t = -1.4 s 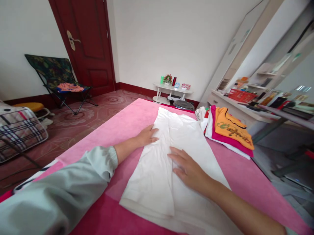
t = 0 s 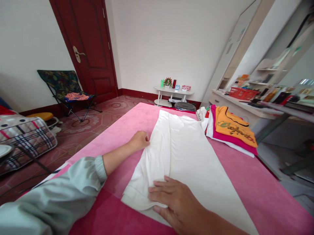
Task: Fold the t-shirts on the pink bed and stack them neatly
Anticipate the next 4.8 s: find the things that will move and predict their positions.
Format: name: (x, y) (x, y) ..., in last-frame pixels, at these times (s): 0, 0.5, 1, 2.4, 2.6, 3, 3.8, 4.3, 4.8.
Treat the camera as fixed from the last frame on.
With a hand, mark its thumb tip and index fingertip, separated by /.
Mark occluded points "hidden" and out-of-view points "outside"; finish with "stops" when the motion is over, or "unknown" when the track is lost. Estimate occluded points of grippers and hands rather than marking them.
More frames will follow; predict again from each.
white Popeye t-shirt: (179, 151) (183, 154) (186, 159) (174, 140) (174, 142) (171, 138) (169, 144) (167, 150) (171, 152)
right hand: (154, 211)/(146, 202) (173, 206)/(170, 209) (247, 228)/(259, 229) unknown

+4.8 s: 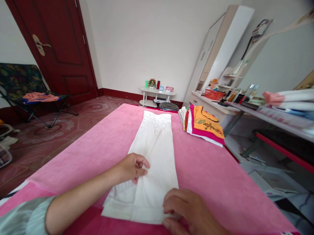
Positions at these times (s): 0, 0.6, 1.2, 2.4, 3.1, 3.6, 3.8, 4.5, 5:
white Popeye t-shirt: (155, 151) (155, 150) (155, 141) (155, 141) (153, 141) (153, 141) (153, 141) (156, 142) (157, 141)
left hand: (150, 172)/(150, 169) (144, 178)/(146, 178) (165, 130)/(162, 125) (150, 124)/(150, 127) (149, 124)/(150, 122) (149, 126)/(151, 124) (150, 126)/(153, 123) (153, 125)/(152, 128) (154, 124)/(153, 126)

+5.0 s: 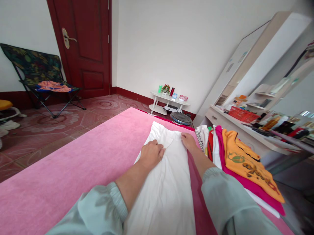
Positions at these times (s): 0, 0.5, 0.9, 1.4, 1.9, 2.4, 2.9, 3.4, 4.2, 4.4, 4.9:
white Popeye t-shirt: (164, 173) (163, 174) (162, 177) (161, 176) (161, 177) (162, 178) (161, 178) (161, 177) (161, 179) (160, 180) (157, 191)
left hand: (164, 149)/(162, 151) (160, 142)/(159, 149) (162, 150)/(159, 146) (161, 147)/(159, 139) (161, 147)/(160, 139) (162, 147)/(165, 142) (160, 146)/(159, 145) (157, 148)/(160, 146) (161, 148)/(158, 151) (158, 149)/(156, 149) (152, 154)/(156, 148)
right hand: (183, 137)/(180, 135) (168, 139)/(166, 131) (167, 144)/(164, 138) (169, 139)/(164, 136) (169, 139)/(165, 136) (169, 139)/(165, 137) (171, 141)/(167, 138) (173, 143)/(170, 137) (164, 139)/(168, 134) (165, 140)/(171, 135) (174, 158)/(179, 149)

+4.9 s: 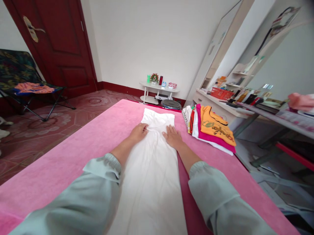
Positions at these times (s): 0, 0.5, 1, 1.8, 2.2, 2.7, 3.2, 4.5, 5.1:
white Popeye t-shirt: (154, 155) (151, 161) (153, 168) (154, 165) (154, 195) (156, 143) (156, 142) (159, 138) (156, 140)
left hand: (146, 131)/(149, 127) (134, 150)/(141, 142) (146, 183)/(154, 175) (114, 203)/(119, 209) outside (145, 123)/(142, 117) (145, 122)/(148, 117) (156, 138)/(153, 131) (154, 142)/(149, 134)
right hand: (163, 132)/(167, 126) (172, 158)/(171, 146) outside outside/(178, 227) unknown

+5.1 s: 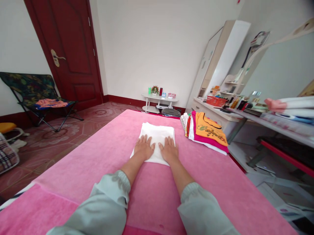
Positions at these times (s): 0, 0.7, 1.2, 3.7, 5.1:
white Popeye t-shirt: (156, 142) (157, 146) (158, 147) (152, 122) (164, 151)
left hand: (155, 144)/(151, 137) (156, 133)/(154, 128) (154, 128)/(149, 123) (155, 131)/(162, 126) (162, 154)/(163, 146)
right hand: (160, 142)/(166, 137) (160, 134)/(164, 129) (163, 129)/(169, 126) (165, 119)/(165, 114) (163, 146)/(162, 139)

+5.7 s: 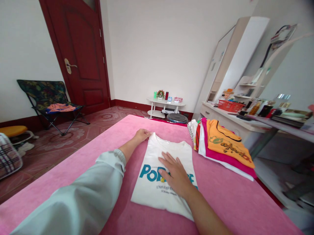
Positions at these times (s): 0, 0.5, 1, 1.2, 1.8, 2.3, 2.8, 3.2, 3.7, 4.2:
left hand: (153, 134)/(151, 137) (153, 133)/(153, 133) (158, 143)/(159, 140) (162, 151)/(160, 143) (162, 151)/(160, 143) (162, 150)/(161, 143) (161, 152)/(164, 139) (163, 152)/(168, 143) (163, 153)/(167, 147) (164, 155)/(166, 148)
right hand: (160, 170)/(158, 158) (160, 169)/(159, 157) (161, 169)/(162, 154) (169, 160)/(177, 151) (191, 144)/(189, 145) (183, 145)/(180, 140) (174, 162)/(173, 154) stops

